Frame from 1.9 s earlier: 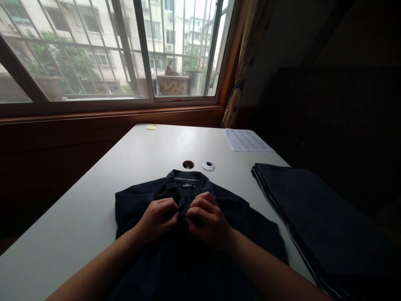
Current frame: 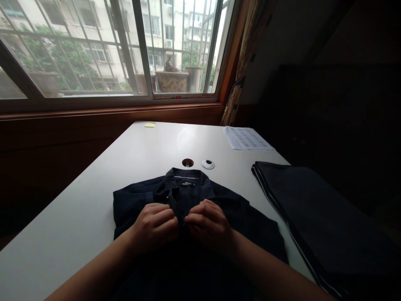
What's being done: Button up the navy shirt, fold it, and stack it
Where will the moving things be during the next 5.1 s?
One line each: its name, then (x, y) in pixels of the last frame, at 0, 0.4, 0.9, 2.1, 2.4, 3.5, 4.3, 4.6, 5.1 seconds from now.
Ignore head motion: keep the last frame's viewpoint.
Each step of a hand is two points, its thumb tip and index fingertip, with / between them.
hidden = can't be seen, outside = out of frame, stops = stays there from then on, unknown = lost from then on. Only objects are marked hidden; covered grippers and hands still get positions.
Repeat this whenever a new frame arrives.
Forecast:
left hand: (177, 225)/(171, 230) (177, 224)/(172, 229) (170, 208)/(167, 215) (171, 209)/(169, 216) (170, 209)/(169, 216) (166, 198)/(164, 205) (167, 198)/(164, 205) (167, 198)/(163, 204) (161, 182)/(161, 188)
right hand: (189, 223)/(186, 223) (193, 222)/(185, 223) (196, 220)/(191, 221) (178, 231)/(176, 229) (179, 228)/(178, 226) (194, 207)/(189, 209) (194, 208)/(190, 210) (194, 209)/(190, 209) (208, 192)/(203, 192)

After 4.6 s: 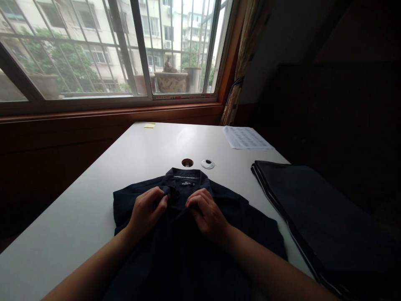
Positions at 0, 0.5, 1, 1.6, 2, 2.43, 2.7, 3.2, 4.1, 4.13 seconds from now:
left hand: (166, 197)/(163, 204) (161, 182)/(160, 188) (167, 222)/(184, 221) (171, 222)/(168, 233) (155, 202)/(154, 212) (176, 212)/(179, 205) (182, 220)/(183, 217) (182, 215)/(179, 220) (178, 210)/(174, 213) (178, 210)/(174, 214)
right hand: (193, 208)/(189, 209) (207, 192)/(202, 191) (198, 196)/(193, 191) (185, 214)/(180, 208) (195, 209)/(189, 211) (195, 213)/(190, 214) (194, 214)/(190, 215) (193, 214)/(188, 212) (191, 216)/(187, 215) (191, 217)/(187, 214)

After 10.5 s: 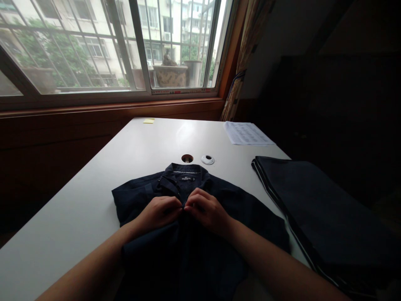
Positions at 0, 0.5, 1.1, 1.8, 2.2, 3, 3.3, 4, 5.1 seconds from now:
left hand: (180, 210)/(179, 212) (179, 207)/(178, 210) (165, 186)/(164, 189) (171, 219)/(175, 220) (160, 199)/(146, 217) (171, 207)/(172, 199) (177, 211)/(185, 206) (177, 206)/(177, 211) (175, 210)/(175, 216)
right hand: (188, 211)/(187, 208) (189, 208)/(188, 205) (192, 203)/(188, 203) (201, 189)/(194, 185) (182, 216)/(173, 208) (195, 206)/(190, 209) (194, 206)/(190, 209) (191, 210)/(188, 211) (188, 212)/(184, 214)

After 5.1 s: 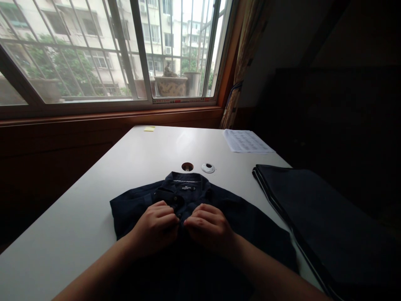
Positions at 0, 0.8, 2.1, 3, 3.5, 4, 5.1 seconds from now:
navy button-up shirt: (190, 244) (190, 242) (189, 236) (188, 226) (187, 225) stops
left hand: (175, 223)/(175, 230) (176, 224)/(178, 227) (168, 211)/(168, 218) (169, 212)/(170, 219) (170, 211)/(171, 219) (171, 212)/(171, 219) (170, 209)/(176, 206)
right hand: (189, 226)/(185, 228) (188, 226)/(185, 228) (192, 217)/(188, 220) (189, 219)/(182, 220) (192, 218)/(185, 219) (194, 217)/(188, 217) (197, 219)/(189, 217)

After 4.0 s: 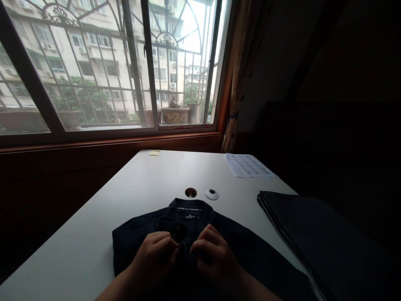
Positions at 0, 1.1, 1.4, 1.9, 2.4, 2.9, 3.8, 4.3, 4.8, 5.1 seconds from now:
navy button-up shirt: (192, 263) (193, 259) (192, 264) (199, 279) (200, 281) (197, 277) (197, 281) (196, 283) (200, 286) (200, 286)
left hand: (175, 246)/(175, 255) (174, 242)/(181, 239) (174, 241)/(181, 241) (174, 260)/(189, 249) (171, 252)/(180, 255) (145, 226)/(138, 231) (165, 240)/(162, 247) (152, 239)/(146, 256) (184, 266)/(192, 244) (183, 259)/(184, 265)
right hand: (200, 253)/(193, 253) (203, 256)/(195, 252) (203, 255)/(196, 251) (219, 220)/(214, 218) (223, 218)/(218, 217) (220, 221)/(214, 219) (195, 255)/(188, 248) (207, 248)/(198, 249) (204, 259)/(196, 260) (203, 259)/(196, 261)

